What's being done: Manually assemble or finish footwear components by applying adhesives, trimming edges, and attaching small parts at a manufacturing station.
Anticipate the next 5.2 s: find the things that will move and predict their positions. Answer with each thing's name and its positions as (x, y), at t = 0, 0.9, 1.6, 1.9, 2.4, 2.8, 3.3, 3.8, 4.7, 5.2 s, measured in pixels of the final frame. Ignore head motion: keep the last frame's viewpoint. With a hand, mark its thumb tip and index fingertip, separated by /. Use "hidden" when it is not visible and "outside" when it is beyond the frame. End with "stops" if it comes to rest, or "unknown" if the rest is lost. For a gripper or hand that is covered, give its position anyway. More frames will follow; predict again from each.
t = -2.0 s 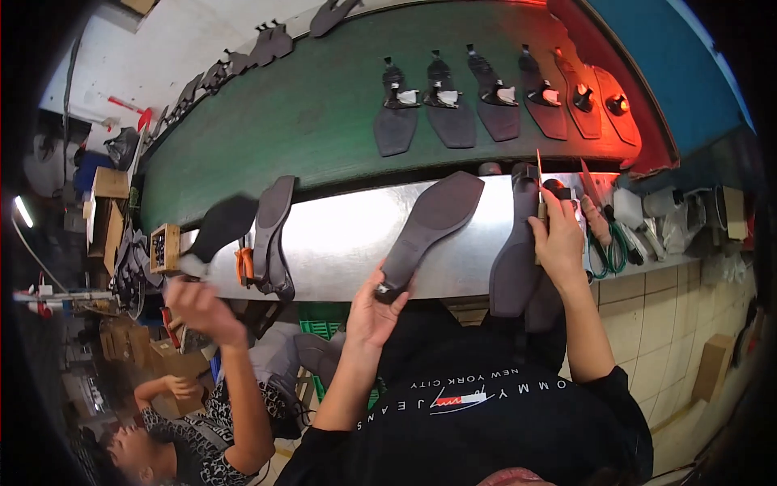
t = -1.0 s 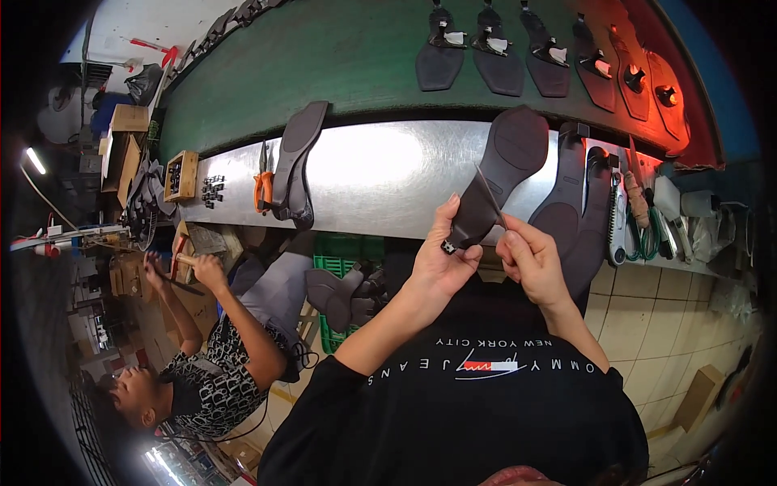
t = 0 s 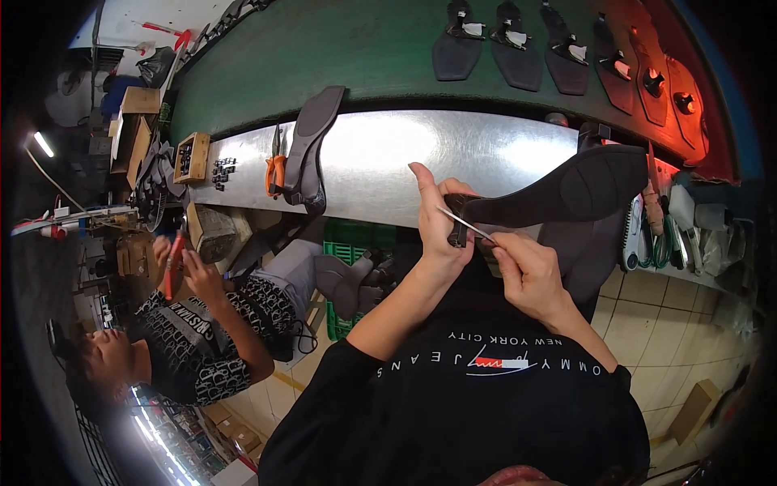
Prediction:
black heeled shoe sole: (552, 197) (477, 120) (483, 140) (517, 154) (357, 111) (341, 132) stops
black heeled shoe sole: (458, 44) (458, 44) (458, 44) (458, 44) (458, 44) (458, 44) (450, 42) (534, 134) (541, 243) (538, 246)
thin metal tool with wooden handle: (486, 237) (473, 250) (516, 217) (542, 232) (559, 216) (608, 161) (608, 168) (614, 194) stops
left hand: (407, 172)/(462, 204) (459, 173)/(453, 200) (451, 167)/(465, 155) (497, 187)/(510, 165) (341, 165)/(360, 151) (399, 70)/(386, 53) (447, 45)/(434, 41) (524, 115)/(527, 93) (504, 240)/(509, 207) (503, 243)/(509, 212)
right hand: (497, 250)/(494, 240) (488, 263)/(490, 264) (518, 234)/(504, 218) (547, 235)/(534, 207) (562, 224)/(542, 197) (618, 193)/(621, 160) (605, 198)/(613, 169) (645, 195)/(632, 175) (550, 280)/(562, 231) (546, 279)/(555, 236)

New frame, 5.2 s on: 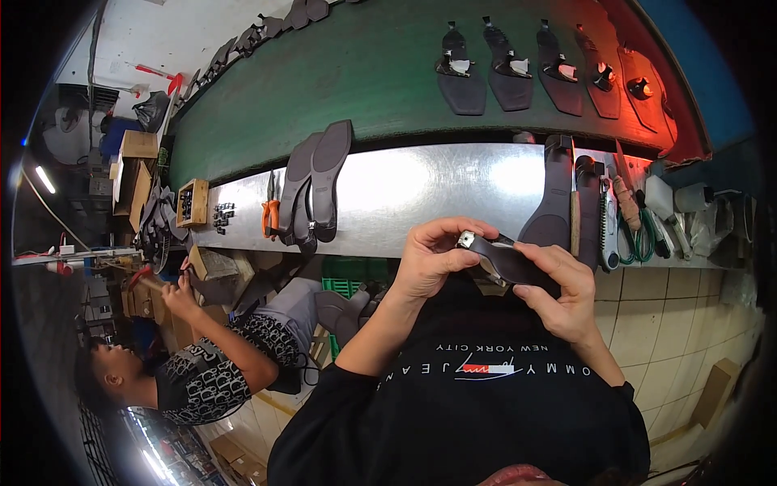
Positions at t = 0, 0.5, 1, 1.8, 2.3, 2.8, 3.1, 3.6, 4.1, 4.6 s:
black heeled shoe sole: (507, 260) (507, 267) (509, 273) (510, 260) (502, 257) (505, 263) (505, 262) (514, 257) (523, 274) (519, 272)
left hand: (475, 262)/(477, 233) (475, 272)/(485, 241) (461, 273)/(482, 247) (477, 265)/(493, 231) (479, 264)/(495, 224) (479, 259)/(494, 224) (484, 257)/(498, 220) (484, 253)/(494, 214) (475, 267)/(494, 248) (480, 261)/(484, 252)
right hand: (520, 289)/(521, 248) (522, 287)/(519, 248) (516, 294)/(518, 245) (517, 273)/(515, 256) (516, 276)/(513, 266) (505, 291)/(511, 273) (505, 284)/(511, 268) (509, 282)/(514, 270) (514, 280)/(509, 266) (505, 276)/(512, 252)

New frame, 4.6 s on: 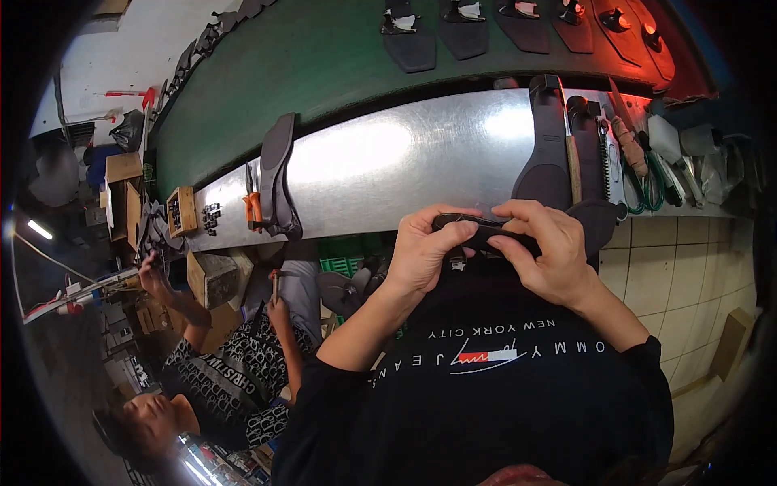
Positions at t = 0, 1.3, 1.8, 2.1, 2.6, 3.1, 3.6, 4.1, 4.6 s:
black heeled shoe sole: (516, 233) (473, 153) (473, 152) (486, 151) (490, 144) (517, 152) (510, 187) (517, 179) (514, 131)
thin metal tool with wooden handle: (571, 142) (571, 142) (589, 153) (489, 227) (507, 186) (511, 214) (479, 211) (456, 258) (478, 205)
left hand: (470, 225)/(474, 214) (409, 185)/(434, 176) (421, 186)/(440, 170) (436, 180)/(447, 175) (443, 171)/(450, 175) (393, 166)/(455, 174) (354, 184)/(449, 187) (361, 153)/(425, 178) (389, 146)/(443, 160)
right hand: (499, 240)/(504, 212) (576, 147)/(583, 124) (593, 164)/(584, 141) (506, 240)/(496, 188) (516, 209)/(497, 183) (515, 212)/(491, 189) (501, 220)/(489, 205) (481, 263)/(465, 257) (497, 217)/(491, 212)

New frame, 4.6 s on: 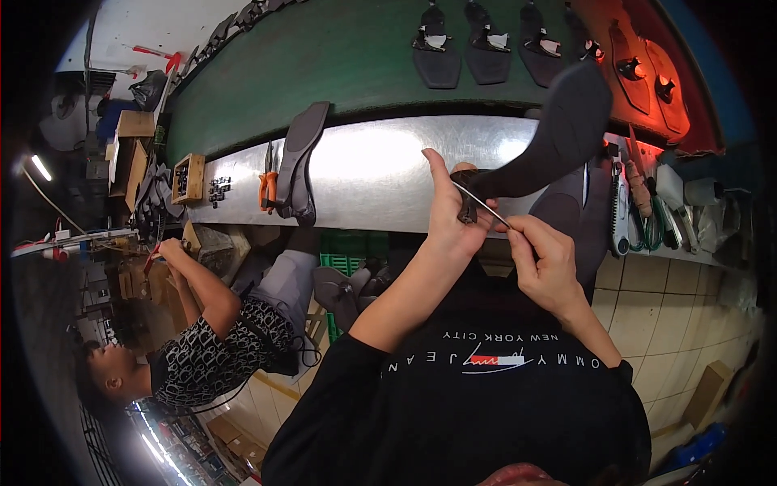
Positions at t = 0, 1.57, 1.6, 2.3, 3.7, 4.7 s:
black heeled shoe sole: (540, 158) (540, 169) (541, 170) (489, 116) (468, 151) (454, 151)
thin metal tool with wooden handle: (500, 219) (519, 197) (519, 198) (514, 218) (487, 164) (487, 164)
green-handled scissors: (649, 224) (649, 224) (649, 224) (649, 224) (647, 220) (604, 244)
left hand: (424, 151)/(472, 173) (510, 203)/(521, 195) (510, 204)/(521, 199) (453, 149)/(511, 174) (462, 207)/(465, 192) (455, 205)/(455, 189)
right hand: (515, 233)/(510, 227) (527, 220)/(528, 200) (529, 221)/(530, 202) (524, 234)/(526, 235) (645, 231)/(653, 222) (586, 251)/(598, 213)

